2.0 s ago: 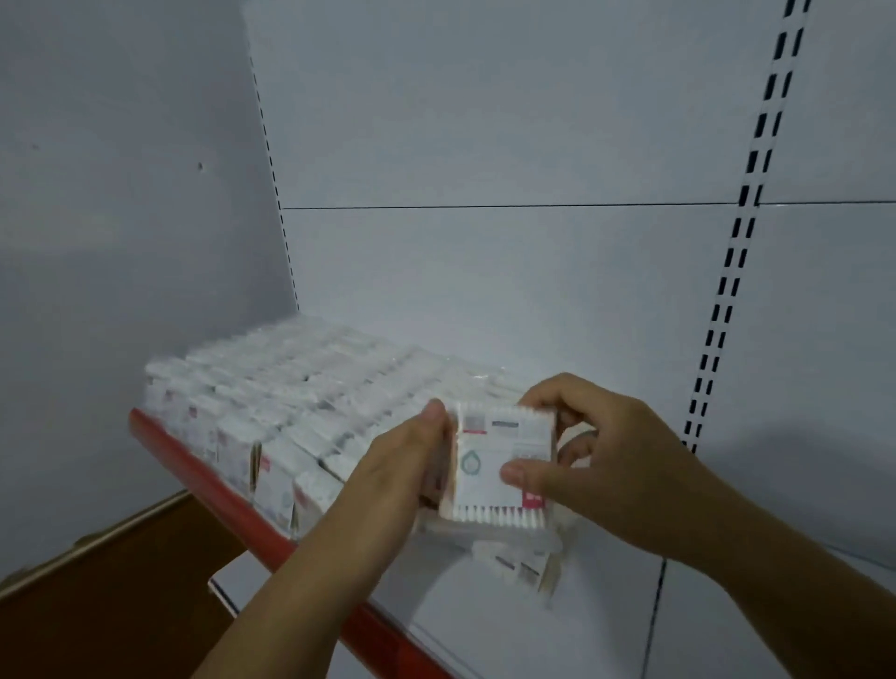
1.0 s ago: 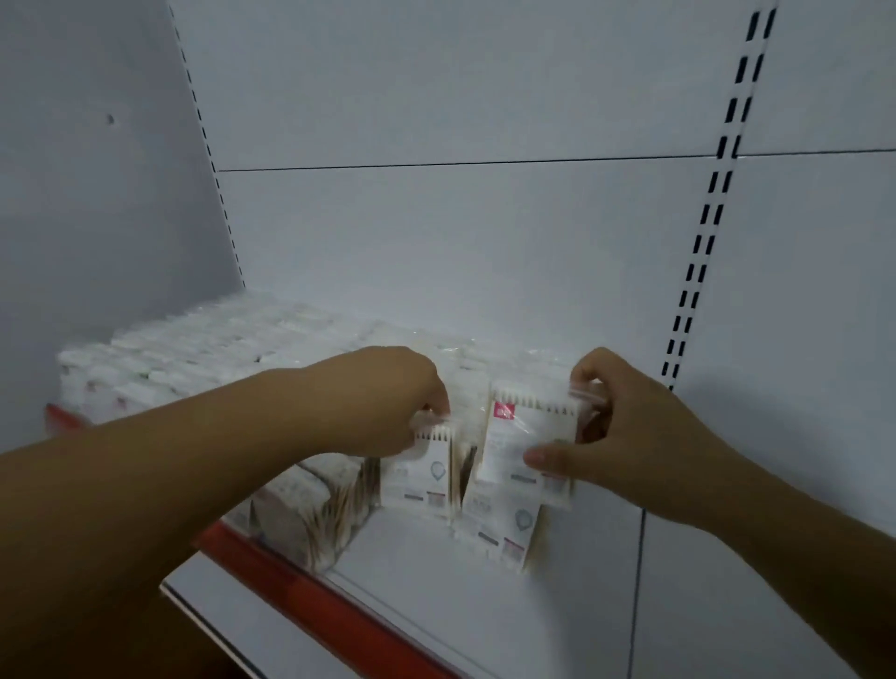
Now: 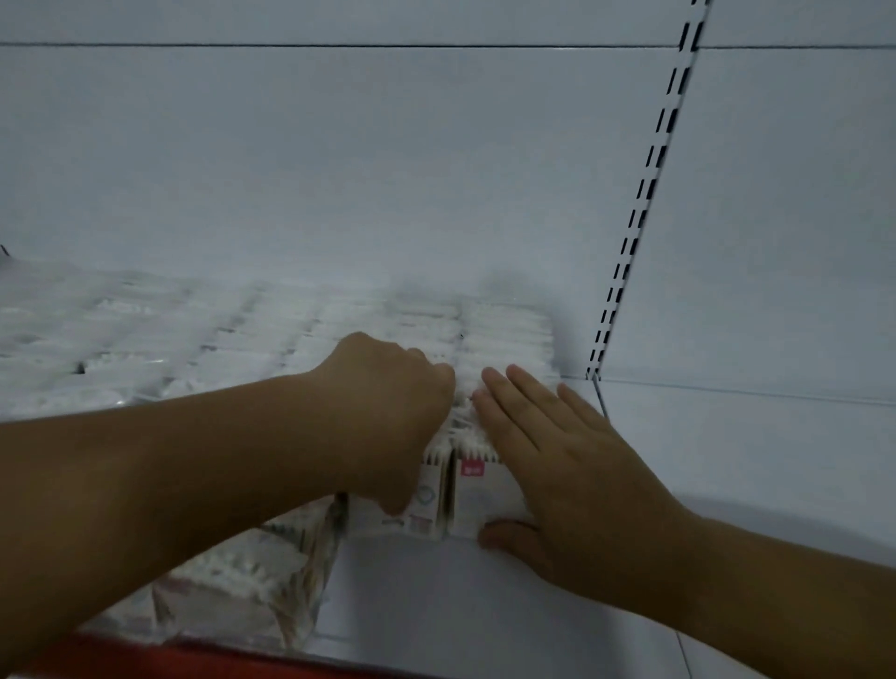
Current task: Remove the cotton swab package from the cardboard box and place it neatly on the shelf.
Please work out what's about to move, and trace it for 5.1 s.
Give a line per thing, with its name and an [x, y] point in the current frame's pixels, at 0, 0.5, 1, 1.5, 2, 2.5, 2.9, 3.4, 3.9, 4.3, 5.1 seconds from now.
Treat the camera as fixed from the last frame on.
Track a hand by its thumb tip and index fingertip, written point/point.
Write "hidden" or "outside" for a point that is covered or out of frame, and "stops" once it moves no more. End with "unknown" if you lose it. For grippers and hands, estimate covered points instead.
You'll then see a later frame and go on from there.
flat white cotton swab packet: [484, 493] [520, 513] hidden hidden hidden hidden hidden hidden hidden hidden hidden
left hand: [407, 493]/[433, 387] [403, 531]/[439, 360] outside outside outside outside outside outside outside unknown
right hand: [487, 555]/[495, 413] [473, 541]/[478, 374] outside unknown

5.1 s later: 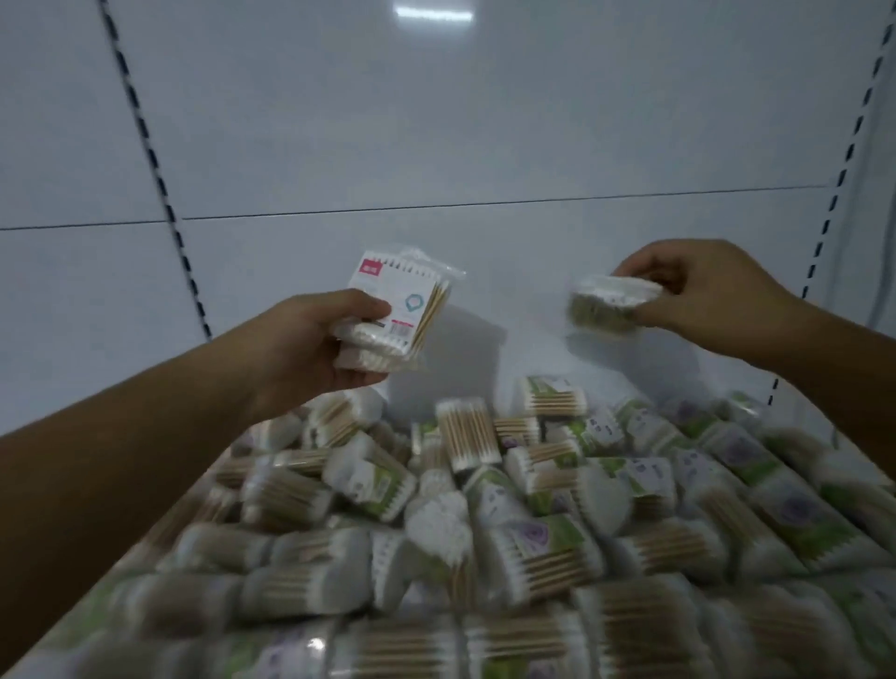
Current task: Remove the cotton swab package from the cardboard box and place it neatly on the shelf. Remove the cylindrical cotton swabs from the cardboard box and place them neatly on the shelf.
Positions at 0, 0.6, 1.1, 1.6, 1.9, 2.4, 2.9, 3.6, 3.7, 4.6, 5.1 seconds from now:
flat white cotton swab packet: [399, 301] outside outside outside outside outside hidden hidden hidden outside outside
flat white cotton swab packet: [378, 340] outside outside outside outside outside outside outside outside outside outside
flat white cotton swab packet: [378, 361] outside outside outside outside outside outside hidden hidden hidden hidden
left hand: [391, 321]/[404, 321] outside outside unknown
right hand: [627, 314]/[610, 288] outside outside outside outside outside outside outside outside outside outside

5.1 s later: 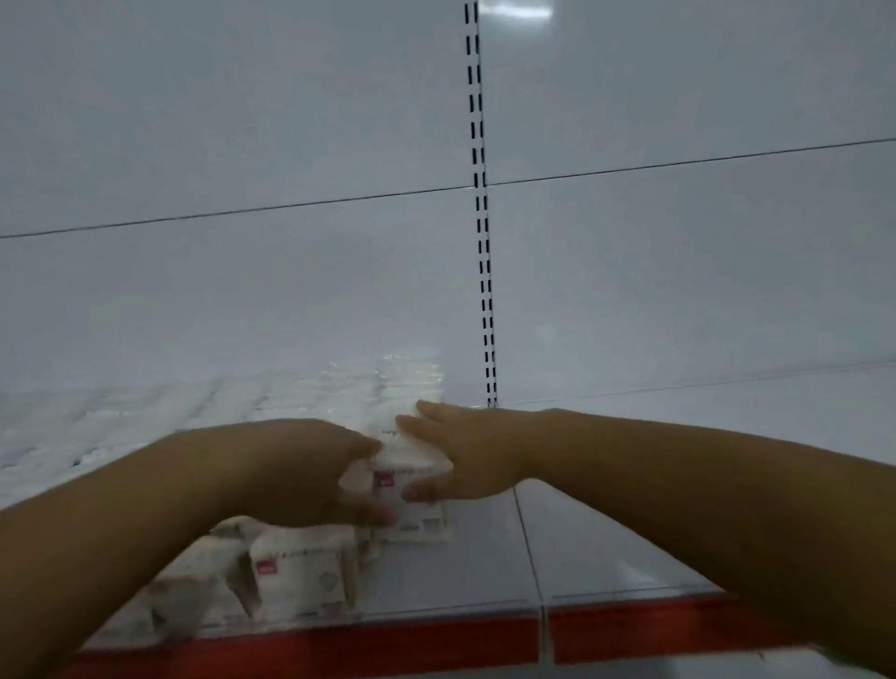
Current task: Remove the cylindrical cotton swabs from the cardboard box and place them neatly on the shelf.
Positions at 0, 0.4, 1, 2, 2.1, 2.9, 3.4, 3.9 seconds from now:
left hand: [399, 518]/[385, 431] [719, 339]/[680, 290] outside outside outside outside outside outside
right hand: [402, 489]/[398, 405] [773, 393]/[734, 323] outside outside outside outside outside outside

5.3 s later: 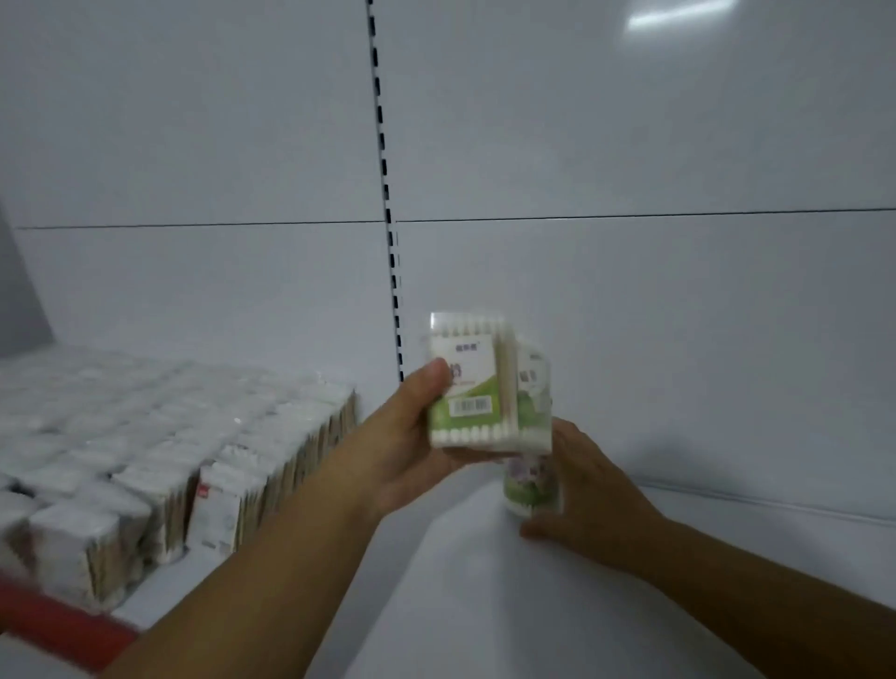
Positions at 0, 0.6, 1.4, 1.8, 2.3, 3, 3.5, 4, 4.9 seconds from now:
green-labelled cotton swab tub: [469, 381] [377, 362] [378, 386] [387, 404] [440, 409] [541, 442] hidden hidden hidden
green-labelled cotton swab tub: [529, 399] [390, 361] [482, 376] [477, 435] [483, 434] [491, 431] hidden hidden hidden
green-labelled cotton swab tub: [532, 483] [442, 445] [430, 423] [430, 423] [428, 417] [426, 409] hidden hidden hidden
left hand: [459, 371]/[528, 357] [339, 338]/[410, 332] [365, 382]/[403, 354] [383, 386]/[405, 373] [455, 455]/[456, 396] [488, 446]/[480, 410] outside/[891, 525] outside outside
right hand: [513, 526]/[515, 428] [426, 447]/[444, 400] [465, 383]/[477, 349] [473, 440]/[488, 411] [394, 415]/[420, 377] [521, 461]/[547, 432] outside outside outside

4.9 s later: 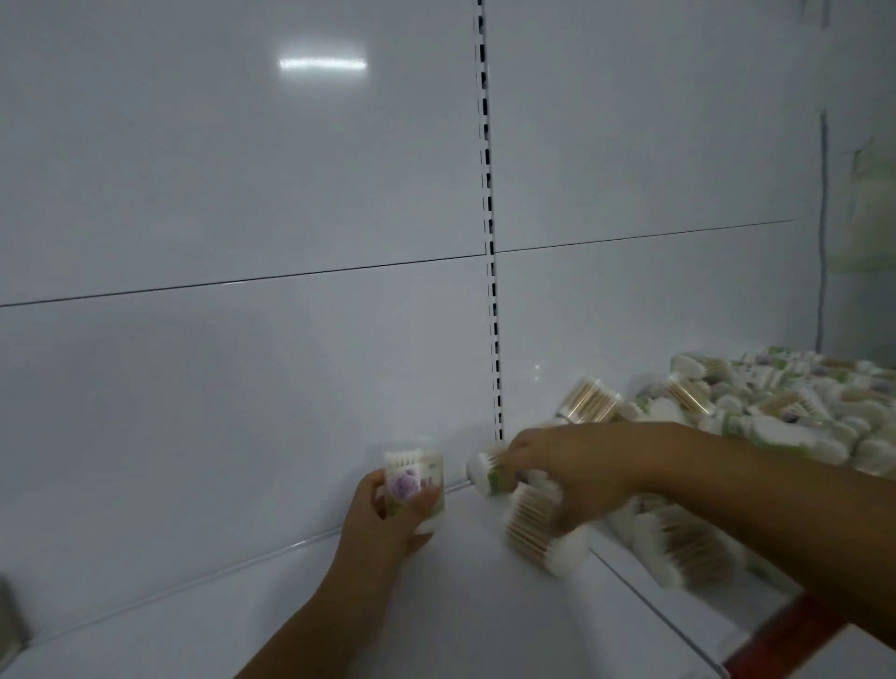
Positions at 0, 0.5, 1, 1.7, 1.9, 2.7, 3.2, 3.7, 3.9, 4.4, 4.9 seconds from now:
green-labelled cotton swab tub: [413, 487] [387, 494] [367, 490] [334, 460] [227, 414] outside outside outside outside outside outside
green-labelled cotton swab tub: [543, 529] [491, 485] [429, 493] [402, 465] [324, 409] outside outside outside outside [56, 507] [16, 606]
green-labelled cotton swab tub: [490, 472] [490, 472] [490, 472] [489, 472] [432, 445] [220, 573] [196, 558] [48, 604] [32, 610] [42, 617] [42, 617]
left hand: [436, 491]/[419, 476] [406, 498]/[414, 488] [372, 495]/[434, 491] [335, 466]/[395, 449] [225, 416]/[310, 407] outside outside outside outside outside outside
right hand: [545, 519]/[503, 484] [489, 488]/[487, 485] [432, 441]/[434, 497] [494, 477]/[466, 451] [434, 450]/[436, 419] [232, 627]/[206, 544] [184, 604]/[193, 533] outside/[66, 573] [41, 616]/[98, 543] [121, 495]/[138, 461] [95, 543]/[139, 497]

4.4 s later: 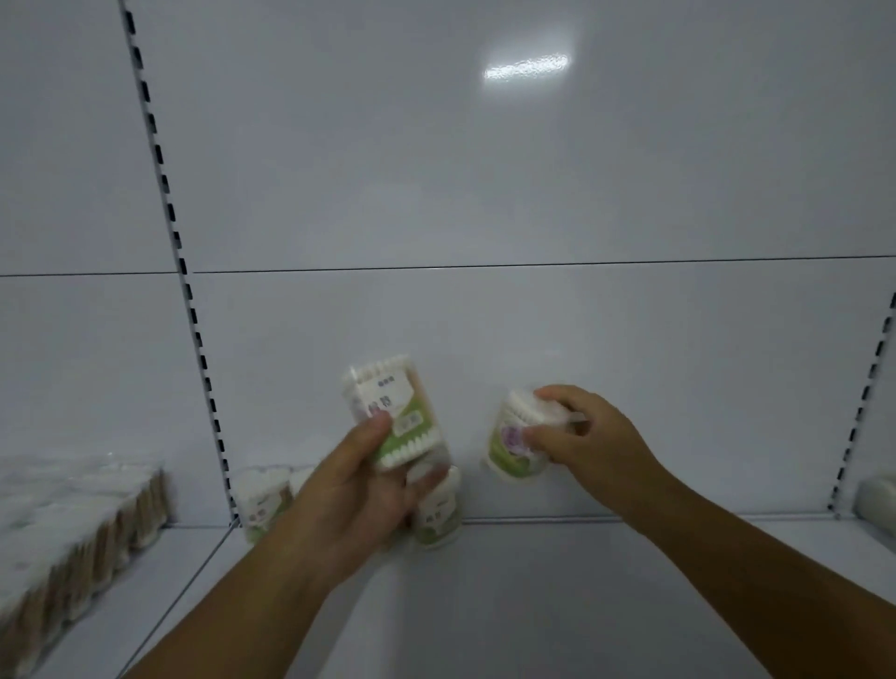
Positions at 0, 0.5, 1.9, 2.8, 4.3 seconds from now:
green-labelled cotton swab tub: [393, 412] [403, 444] hidden hidden [571, 491]
green-labelled cotton swab tub: [525, 434] [493, 501] hidden hidden [516, 497]
left hand: [395, 437]/[427, 404] [427, 471]/[423, 435] [872, 600]/[879, 536] outside outside
right hand: [520, 434]/[529, 409] [501, 467]/[512, 438] outside outside outside

